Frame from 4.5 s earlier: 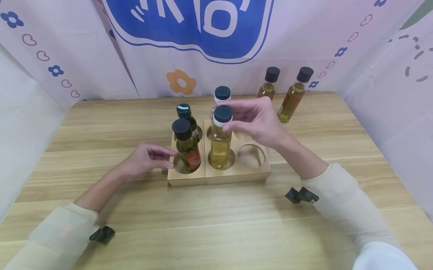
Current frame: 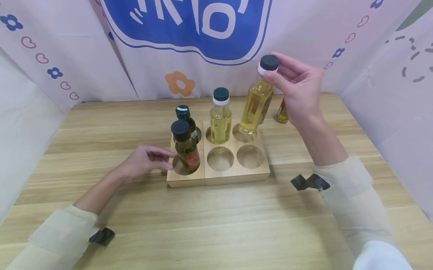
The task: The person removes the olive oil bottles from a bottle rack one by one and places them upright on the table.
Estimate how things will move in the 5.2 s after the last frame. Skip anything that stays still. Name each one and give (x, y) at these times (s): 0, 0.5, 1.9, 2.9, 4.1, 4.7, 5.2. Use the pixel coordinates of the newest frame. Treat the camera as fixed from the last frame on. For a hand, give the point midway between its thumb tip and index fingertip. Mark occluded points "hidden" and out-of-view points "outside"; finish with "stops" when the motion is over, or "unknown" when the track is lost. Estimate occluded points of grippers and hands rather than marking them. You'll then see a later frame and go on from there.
clear oil bottle with green cap and white collar: (256, 98) (253, 95) (248, 87) (240, 90) (239, 95) stops
right hand: (260, 64) (256, 62) (251, 55) (238, 62) (234, 68) (235, 69) (239, 63)

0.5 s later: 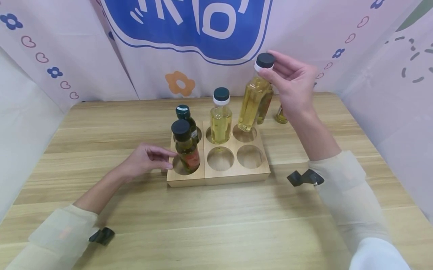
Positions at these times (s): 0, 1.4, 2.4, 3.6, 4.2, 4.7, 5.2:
clear oil bottle with green cap and white collar: (254, 95) (249, 87) (241, 90) (240, 95) stops
right hand: (257, 62) (252, 55) (238, 62) (235, 68) (236, 69) (240, 63) (239, 63)

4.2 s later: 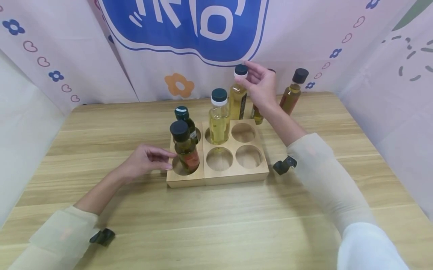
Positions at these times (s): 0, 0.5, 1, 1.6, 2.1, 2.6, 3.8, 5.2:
right hand: (233, 70) (237, 64) (236, 64) (225, 81) (216, 91) (211, 99) (211, 98) (213, 90)

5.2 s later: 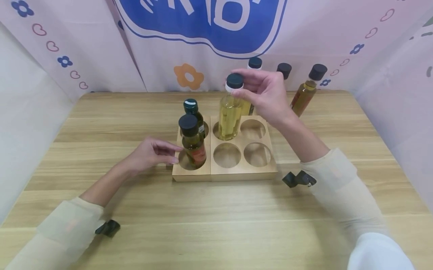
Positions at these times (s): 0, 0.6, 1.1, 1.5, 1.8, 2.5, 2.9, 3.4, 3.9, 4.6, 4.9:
clear oil bottle with green cap and white collar: (231, 110) (232, 105) (235, 98) (237, 92) (238, 89) (237, 83) (234, 82) (233, 82) (232, 82) (228, 83) (225, 85)
right hand: (225, 84) (229, 75) (233, 66) (237, 59) (239, 56) (239, 51) (235, 50) (232, 50) (228, 52) (222, 54) (218, 56)

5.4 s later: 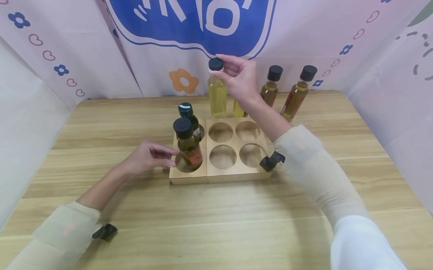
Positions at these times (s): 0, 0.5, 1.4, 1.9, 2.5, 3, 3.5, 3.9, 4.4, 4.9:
right hand: (207, 64) (206, 66) (205, 67) (204, 67) (205, 68) (205, 67) (206, 65) (212, 65) (219, 79) (228, 99)

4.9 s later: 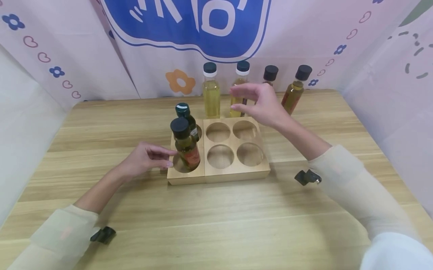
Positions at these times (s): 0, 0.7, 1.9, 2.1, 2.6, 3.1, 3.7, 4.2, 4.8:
left hand: (168, 160) (168, 160) (168, 160) (168, 160) (168, 160) (169, 161) (169, 159) (168, 150) (166, 130)
right hand: (225, 99) (245, 123) (249, 129) stops

